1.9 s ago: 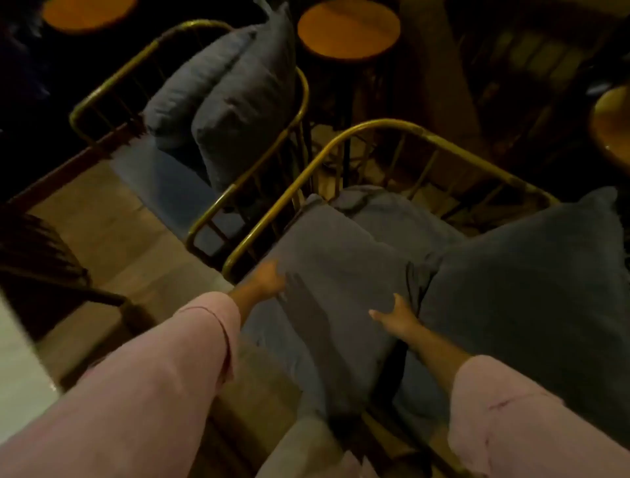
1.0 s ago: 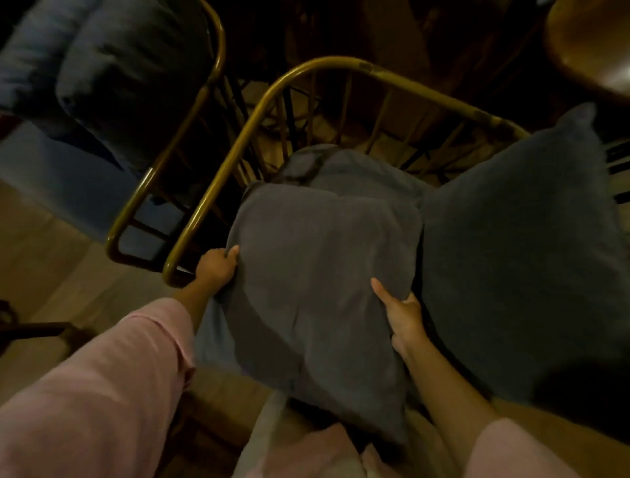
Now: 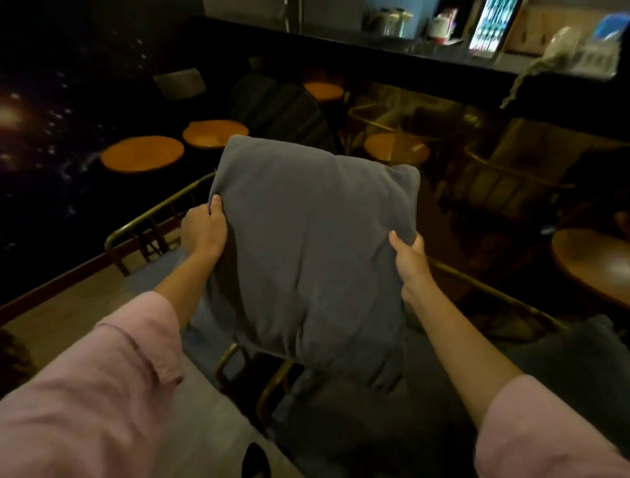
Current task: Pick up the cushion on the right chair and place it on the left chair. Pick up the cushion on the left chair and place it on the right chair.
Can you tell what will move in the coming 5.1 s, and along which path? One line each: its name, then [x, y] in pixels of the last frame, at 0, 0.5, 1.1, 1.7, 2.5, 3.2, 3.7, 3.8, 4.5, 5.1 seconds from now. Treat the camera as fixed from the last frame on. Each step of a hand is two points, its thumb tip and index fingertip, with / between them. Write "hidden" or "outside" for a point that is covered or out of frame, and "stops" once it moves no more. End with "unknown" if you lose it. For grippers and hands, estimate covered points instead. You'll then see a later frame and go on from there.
grey square cushion: [313, 258] [287, 237] [281, 237] [269, 218] [269, 218] [269, 218] [269, 218] [269, 218] [269, 218] [283, 249]
dark grey square cushion: [581, 379] [581, 379] [581, 379] [581, 379] [559, 466] [416, 428] [399, 440] [401, 441] [398, 407] [398, 407]
left hand: [211, 196]/[217, 219] [209, 168]/[202, 168] [268, 177]/[262, 172] [466, 336]/[460, 339] [466, 421]/[487, 455] [379, 352]/[370, 369] [373, 387]/[347, 374] [372, 385]/[344, 372] [301, 174]/[290, 160] [189, 200]/[187, 214]
right hand: [392, 229]/[405, 225] [297, 171]/[324, 170] [328, 197]/[343, 199] [593, 401]/[613, 400] [611, 422]/outside [506, 437]/[528, 449] [471, 462]/outside [476, 453]/[503, 477] [351, 219]/[365, 209] [284, 174]/[324, 176]

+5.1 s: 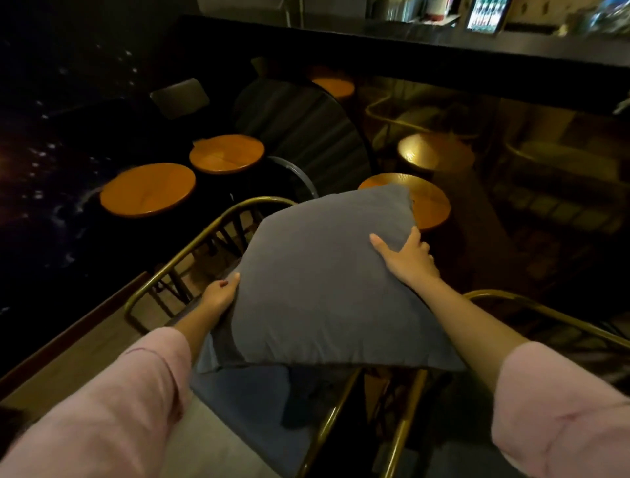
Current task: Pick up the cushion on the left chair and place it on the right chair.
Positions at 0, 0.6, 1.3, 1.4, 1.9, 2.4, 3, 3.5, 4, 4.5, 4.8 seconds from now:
grey square cushion: [325, 286] [345, 282] [599, 320] [615, 324] [586, 329] [582, 357] [612, 330] stops
light blue-grey velvet cushion: hidden hidden [286, 261] [286, 261] [286, 261] [286, 261] [286, 261] [286, 261] [280, 280] [293, 293] [291, 292]
left hand: [239, 271]/[233, 284] [272, 240]/[263, 248] outside/[555, 247] outside/[579, 251] [620, 304]/[549, 281] [563, 333]/[519, 312] [399, 297]/[384, 295] [239, 297]/[224, 294] [218, 289]/[209, 295] [234, 264]/[234, 284] [235, 261]/[231, 277]
right hand: [372, 235]/[415, 228] [429, 260]/[454, 257] outside outside outside outside [538, 321]/[526, 325] [343, 277]/[344, 276] [278, 273]/[316, 266] [275, 274]/[318, 261] [284, 277]/[320, 257]

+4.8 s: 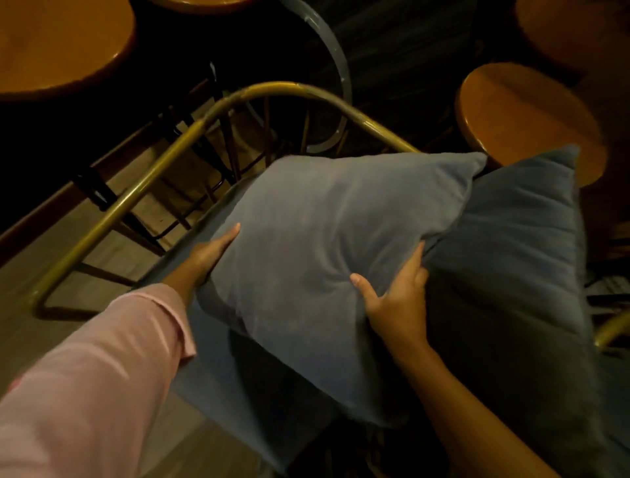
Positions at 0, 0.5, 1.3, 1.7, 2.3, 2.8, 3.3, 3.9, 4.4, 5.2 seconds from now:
light blue-grey velvet cushion: [330, 266] [344, 286] outside outside outside stops
dark blue-grey velvet cushion: [517, 296] [517, 296] [517, 296] [517, 296] [517, 296] [517, 296] [479, 304] [450, 309] [299, 330] [296, 301]
left hand: [241, 220]/[228, 236] [157, 255]/[184, 234] outside outside outside [333, 369]/[328, 359] [346, 307]/[351, 326] [343, 265]/[343, 292] [226, 278]/[214, 275] [332, 356]/[306, 308]
right hand: [351, 277]/[420, 243] [542, 378]/[622, 284] outside outside outside [507, 358]/[571, 331] [485, 337]/[583, 324] [512, 343]/[585, 328] [351, 396]/[374, 378] [427, 444]/[437, 426]

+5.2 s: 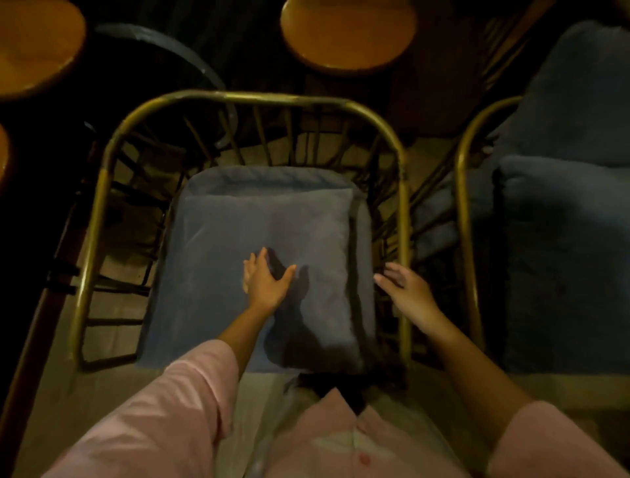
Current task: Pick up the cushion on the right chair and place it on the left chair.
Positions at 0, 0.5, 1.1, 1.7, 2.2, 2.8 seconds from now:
light blue-grey velvet cushion: [571, 261] [571, 261] [566, 272] [497, 214] [299, 98] [272, 137]
left hand: [293, 266]/[262, 250] [567, 261]/[522, 245] [570, 241]/[527, 233] [476, 138]/[449, 139] outside/[139, 15] [162, 91]/[159, 98]
right hand: [375, 277]/[384, 266] outside outside outside [429, 43]/[424, 62] [316, 99]/[334, 110]

